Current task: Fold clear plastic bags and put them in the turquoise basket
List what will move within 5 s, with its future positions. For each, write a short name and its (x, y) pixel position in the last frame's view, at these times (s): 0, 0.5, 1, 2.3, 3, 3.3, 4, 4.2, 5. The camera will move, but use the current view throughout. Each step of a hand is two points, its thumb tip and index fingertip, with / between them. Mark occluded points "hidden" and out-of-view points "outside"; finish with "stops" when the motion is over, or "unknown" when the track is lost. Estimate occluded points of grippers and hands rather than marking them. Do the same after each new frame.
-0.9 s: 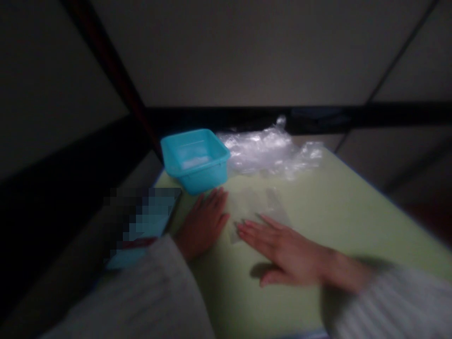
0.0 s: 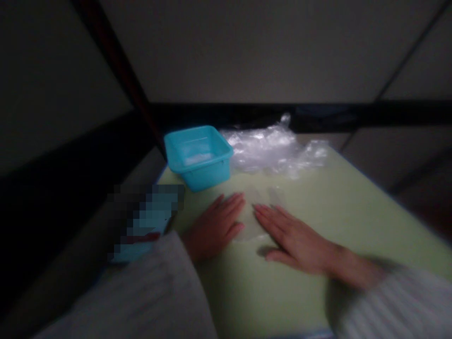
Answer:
clear plastic bag: (257, 211) (258, 212) (260, 206) (264, 212) (271, 213) (272, 231) (269, 225) (257, 227) (259, 226)
left hand: (241, 225)/(247, 204) (245, 240)/(246, 204) (263, 268)/(271, 219) (249, 247)/(253, 230) (242, 223)/(245, 224) (248, 223)/(242, 229) (242, 219)/(231, 195) (223, 192)/(210, 181) (236, 209)/(240, 190)
right hand: (264, 262)/(255, 215) (274, 263)/(265, 214) (275, 243)/(267, 200) (296, 230)/(287, 232) (300, 206)/(302, 212) (297, 204)/(301, 203) (289, 206)/(298, 204) (321, 270)/(307, 256) (281, 224)/(272, 197)

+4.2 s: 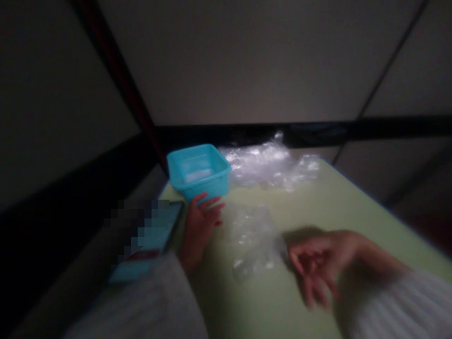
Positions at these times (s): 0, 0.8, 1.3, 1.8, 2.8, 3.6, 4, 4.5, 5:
left hand: (223, 207)/(210, 196) (235, 223)/(239, 204) (234, 221)/(237, 207) (234, 220)/(237, 210) (238, 226)/(248, 230) (227, 213)/(227, 213) (229, 215)/(229, 216) stops
right hand: (318, 282)/(305, 269) (279, 238)/(270, 210) unknown

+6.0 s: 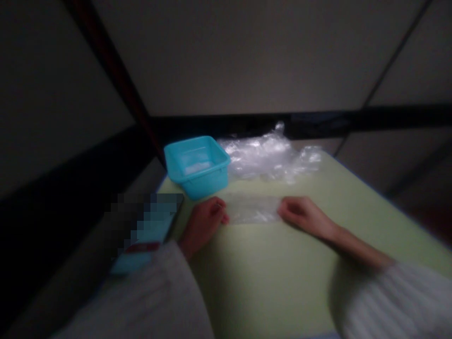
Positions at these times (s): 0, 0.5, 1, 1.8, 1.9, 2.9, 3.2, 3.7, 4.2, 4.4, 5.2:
clear plastic bag: (253, 210) (254, 208) (252, 207) (251, 207) (251, 207) (252, 207) (251, 207) (252, 206) (256, 220) (262, 221) (253, 215)
left hand: (226, 209)/(226, 210) (227, 218)/(227, 208) (226, 220)/(229, 210) (227, 223)/(226, 221) (227, 221)/(226, 222) (225, 216)/(227, 218) (225, 212)/(226, 215) (223, 212)/(225, 216) (230, 216)/(235, 215) (254, 243)/(261, 228) unknown
right hand: (279, 212)/(287, 220) (278, 211)/(281, 210) (278, 210)/(275, 195) (276, 211)/(269, 200) (276, 211)/(268, 200) (277, 212)/(268, 200) (277, 212)/(268, 200) (277, 211)/(268, 198) (278, 219)/(273, 214) (277, 223)/(272, 218) (277, 224)/(275, 216)

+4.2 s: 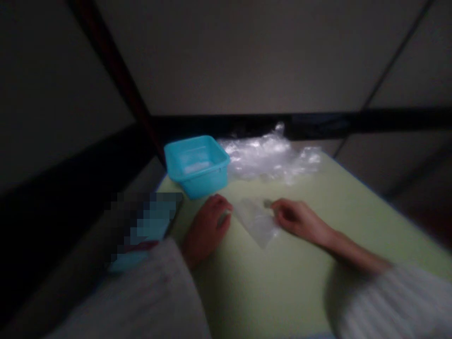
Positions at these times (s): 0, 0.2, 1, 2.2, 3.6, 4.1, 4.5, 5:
left hand: (229, 216)/(234, 215) (252, 243)/(260, 228) unknown
right hand: (277, 219)/(272, 214) (276, 224)/(271, 219) (276, 224)/(274, 216) (281, 248)/(276, 255) (273, 224)/(263, 202) (269, 220)/(259, 200) (272, 217)/(260, 201) (281, 223)/(276, 226)

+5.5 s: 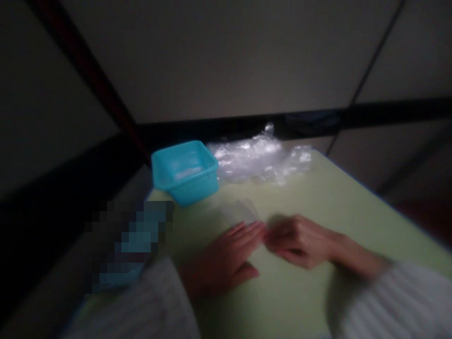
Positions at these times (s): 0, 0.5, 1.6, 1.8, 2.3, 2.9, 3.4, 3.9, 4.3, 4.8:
clear plastic bag: (244, 218) (251, 227) (248, 226) (247, 224) (247, 223) (247, 224) (249, 221) (243, 218) (243, 220) (247, 220)
left hand: (262, 278)/(268, 238) (242, 234)/(252, 210) (239, 242)/(245, 241) (245, 248)/(248, 246) (249, 257)/(247, 248) (242, 245)/(247, 247) (237, 227)/(236, 236) (235, 220)/(233, 228) (233, 217)/(235, 218) (245, 237)/(249, 213)
right hand: (277, 255)/(274, 259) (279, 252)/(283, 259) (272, 255)/(272, 254) (269, 252)/(272, 254) (268, 249)/(266, 250) (266, 246)/(261, 242) (259, 221)/(256, 208) (253, 243)/(244, 216) (250, 260)/(244, 220) (249, 257)/(245, 215)

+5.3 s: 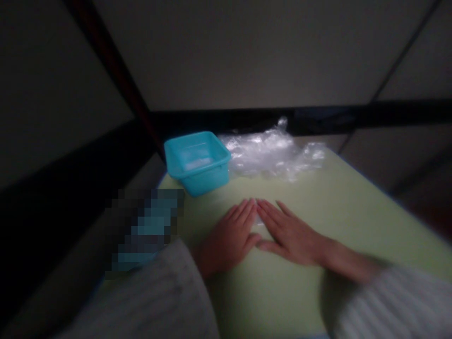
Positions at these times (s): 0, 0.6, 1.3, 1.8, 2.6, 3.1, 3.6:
left hand: (258, 237)/(259, 211) (254, 234)/(256, 209) (253, 219)/(250, 232) (256, 220)/(257, 222) (255, 218)/(256, 221) (212, 181)/(211, 184) (207, 181)/(206, 168)
right hand: (259, 251)/(254, 210) (272, 223)/(266, 221) (275, 208)/(275, 204) (273, 210)/(275, 195) (273, 213)/(266, 209) stops

